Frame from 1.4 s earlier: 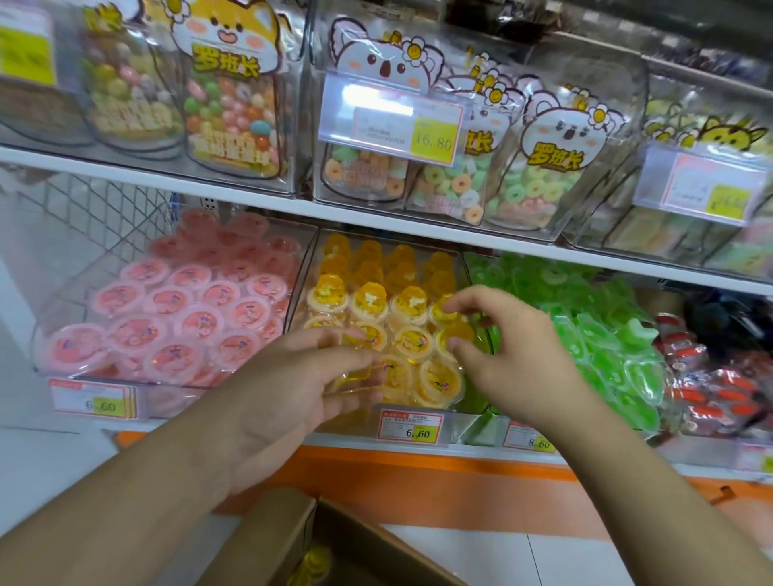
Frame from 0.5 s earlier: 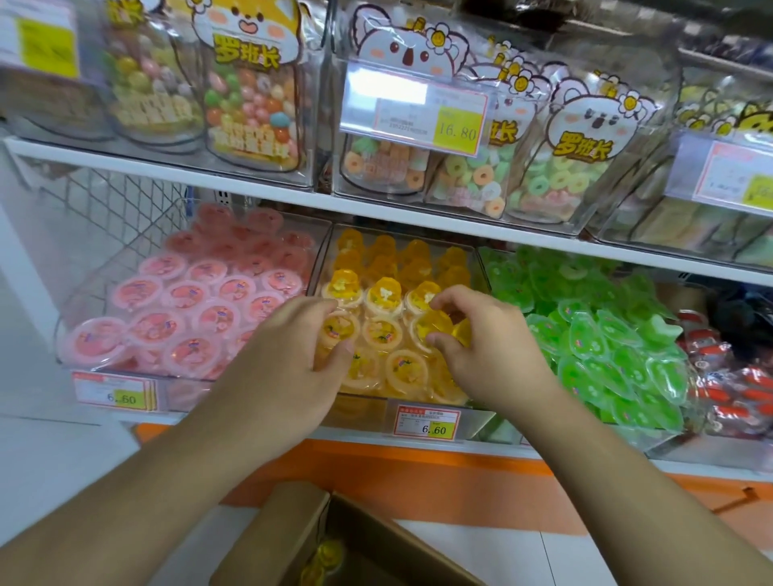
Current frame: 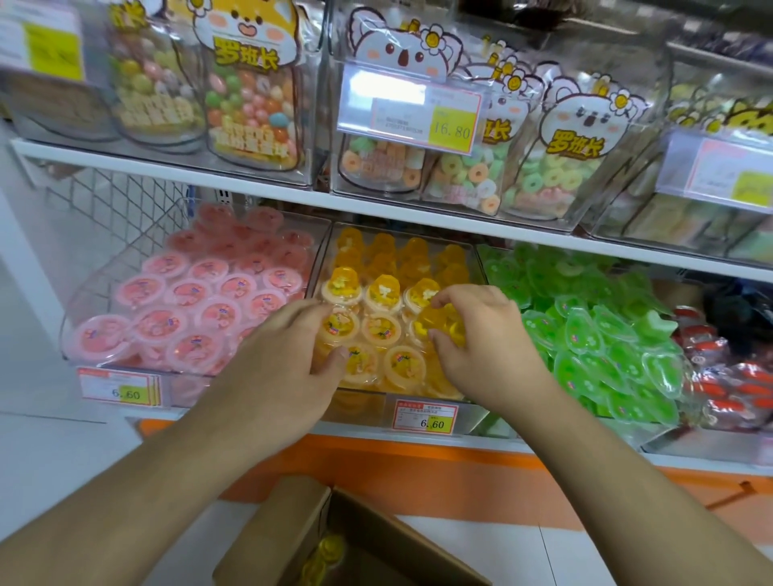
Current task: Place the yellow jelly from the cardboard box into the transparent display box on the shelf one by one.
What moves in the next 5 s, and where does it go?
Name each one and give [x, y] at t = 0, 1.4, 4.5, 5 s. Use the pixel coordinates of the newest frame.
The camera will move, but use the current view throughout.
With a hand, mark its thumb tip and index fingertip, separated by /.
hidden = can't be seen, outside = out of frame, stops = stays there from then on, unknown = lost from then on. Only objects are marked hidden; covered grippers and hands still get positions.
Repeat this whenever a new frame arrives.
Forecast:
yellow jelly cup: hidden outside [384, 319] hidden
left hand: [349, 338]/[338, 291] [313, 528]/[317, 487] unknown
right hand: [431, 336]/[433, 309] outside [368, 316]/[380, 295] [342, 346]/[343, 316]

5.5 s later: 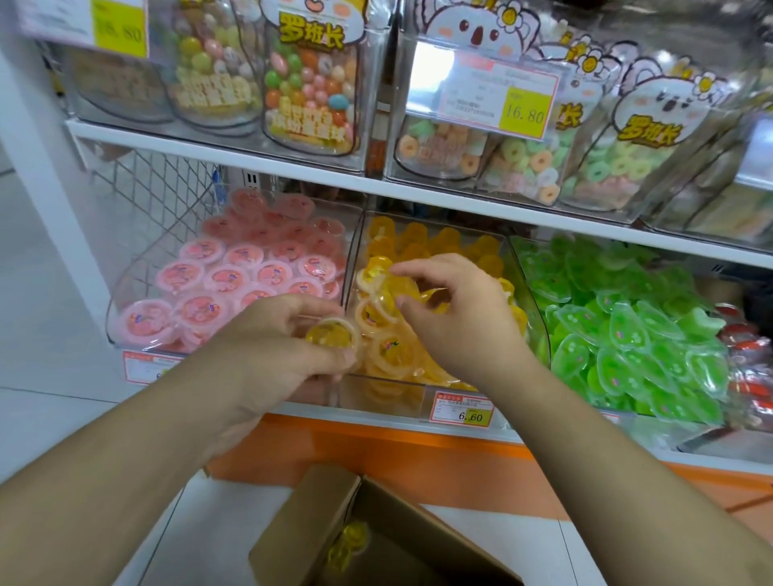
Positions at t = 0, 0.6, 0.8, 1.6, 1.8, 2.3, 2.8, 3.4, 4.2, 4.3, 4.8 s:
yellow jelly cup: [396, 294] [384, 305] [375, 309] stops
yellow jelly cup: [331, 338] [325, 327] [331, 318] [421, 331] [426, 331] [407, 342] [395, 343] stops
yellow jelly cup: hidden hidden hidden hidden hidden hidden hidden hidden [372, 557] [376, 545] [450, 429]
yellow jelly cup: hidden hidden hidden hidden hidden hidden hidden hidden [349, 574] [349, 551] [403, 413]
left hand: [352, 363]/[349, 319] [348, 343]/[331, 309] [355, 328]/[333, 296] [362, 329]/[367, 292] [354, 347]/[365, 281] [351, 350]/[362, 281] [356, 417]/[374, 379] [331, 523]/[340, 492] [326, 520]/[337, 498] [348, 508]/[350, 499] [466, 508]/[437, 400]
right hand: [402, 298]/[393, 271] [374, 313]/[377, 299] [393, 304]/[381, 282] [419, 343]/[433, 315] [419, 342]/[434, 321] [392, 351]/[403, 331] [433, 404]/[425, 388] [343, 573]/[348, 524] [348, 578]/[353, 552] [355, 580]/[355, 537] [467, 469]/[439, 428]

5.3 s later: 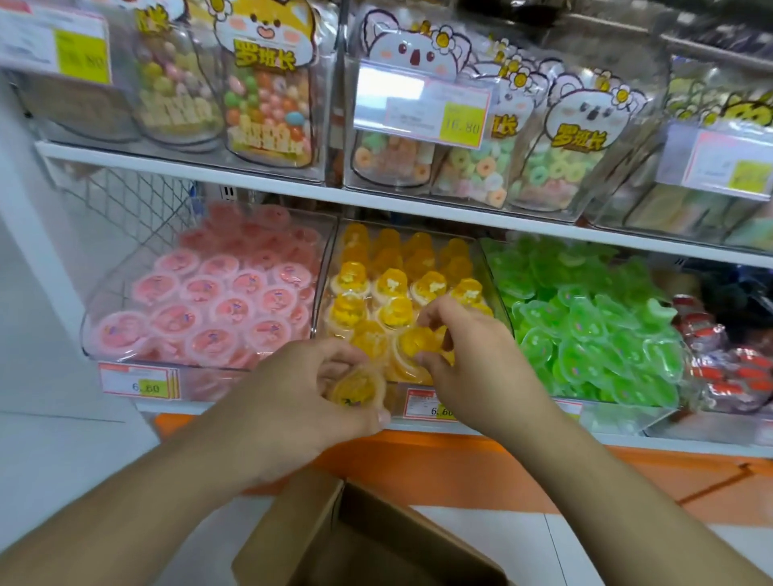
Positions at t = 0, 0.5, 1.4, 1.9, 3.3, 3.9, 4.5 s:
yellow jelly cup: [356, 389] [357, 392] [445, 360] [470, 353] [463, 356] stops
left hand: [398, 426]/[377, 366] [396, 425]/[380, 358] [445, 366]/[424, 351] [390, 365]/[390, 348] [313, 521]/[317, 495] [310, 524]/[319, 497] [324, 496]/[325, 489]
right hand: [415, 356]/[419, 326] [422, 356]/[425, 333] [438, 386]/[452, 351] [470, 360]/[471, 323] outside/[335, 584] outside [348, 575]/[332, 530]

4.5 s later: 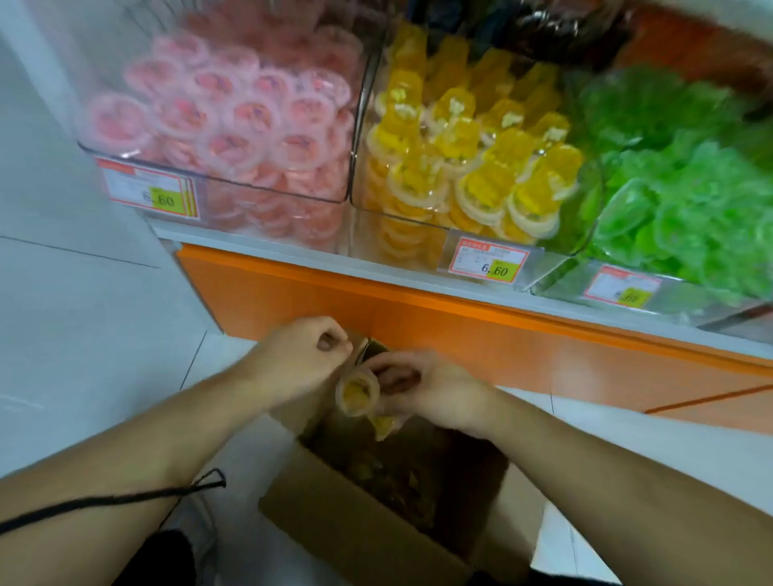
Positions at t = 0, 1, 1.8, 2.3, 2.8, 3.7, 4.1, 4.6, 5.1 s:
yellow jelly cup: [384, 422] [487, 196] [563, 75] [541, 53] [538, 65] hidden hidden hidden hidden
yellow jelly cup: [358, 393] [419, 203] [427, 75] [412, 68] [412, 69] [435, 92] [445, 77] [514, 32] [494, 50]
left hand: [354, 343]/[354, 338] [476, 207]/[464, 202] [445, 115]/[446, 49] [428, 110]/[431, 52] [428, 115]/[440, 50] [428, 116]/[421, 75] [450, 80]/[438, 69] [405, 91]/[395, 51] [391, 96]/[388, 41]
right hand: [375, 411]/[360, 373] [484, 207]/[488, 172] [545, 96]/[575, 63] [524, 70]/[536, 57] [520, 84]/[522, 64] [498, 130]/[486, 53] [435, 119]/[457, 71] [474, 41]/[495, 24] [470, 58]/[480, 52]

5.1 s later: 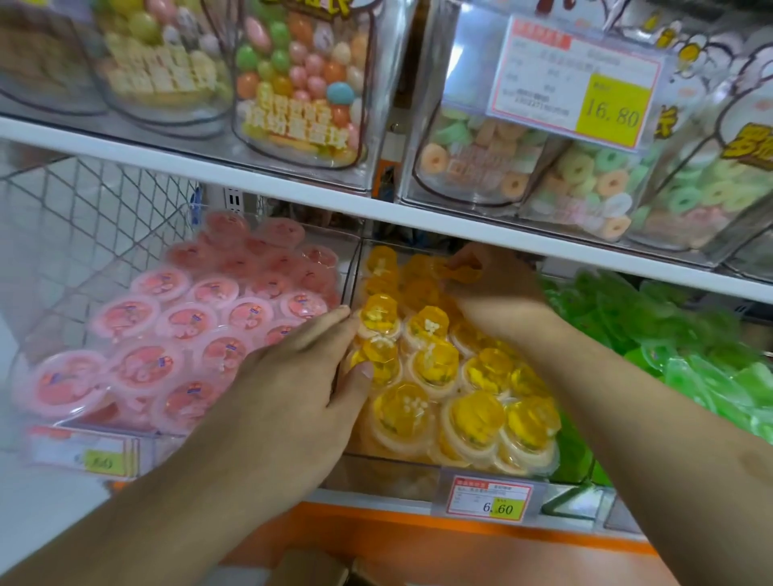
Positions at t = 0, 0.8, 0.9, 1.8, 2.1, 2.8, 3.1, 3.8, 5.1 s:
yellow jelly cup: hidden hidden hidden hidden hidden outside outside [462, 487] [410, 257]
yellow jelly cup: hidden hidden hidden outside outside outside outside [377, 523] hidden
left hand: [370, 355]/[364, 289] [432, 473]/[429, 413] [439, 571]/[435, 512] outside/[346, 584] outside/[346, 583] outside outside/[386, 562] [419, 493]/[426, 495] unknown
right hand: [438, 276]/[446, 271] [526, 455]/[501, 404] [535, 562]/[504, 512] outside outside outside outside [451, 502]/[447, 459] [391, 260]/[412, 252]

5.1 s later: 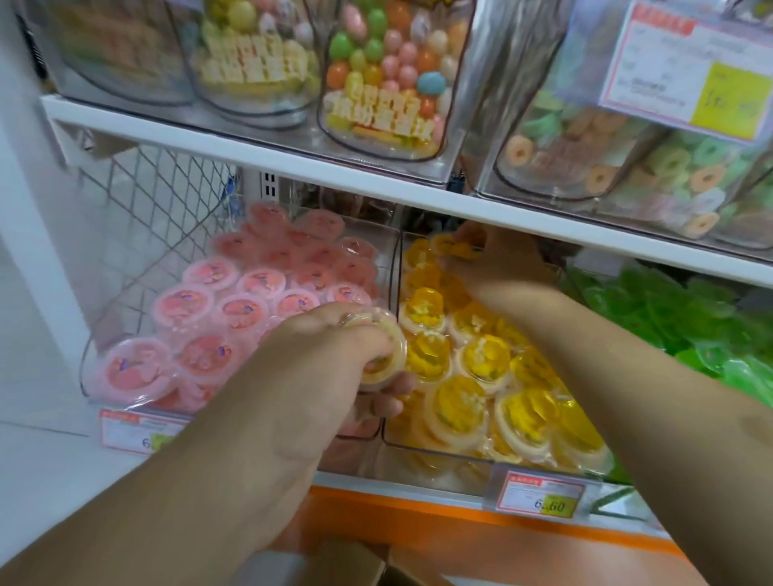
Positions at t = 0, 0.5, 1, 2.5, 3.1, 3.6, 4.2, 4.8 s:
yellow jelly cup: hidden [378, 345] [459, 346] hidden hidden hidden hidden hidden
right hand: [435, 253]/[455, 246] [443, 260]/[452, 253] [467, 406]/[472, 340] [522, 352]/[517, 331] outside outside outside outside/[648, 554]

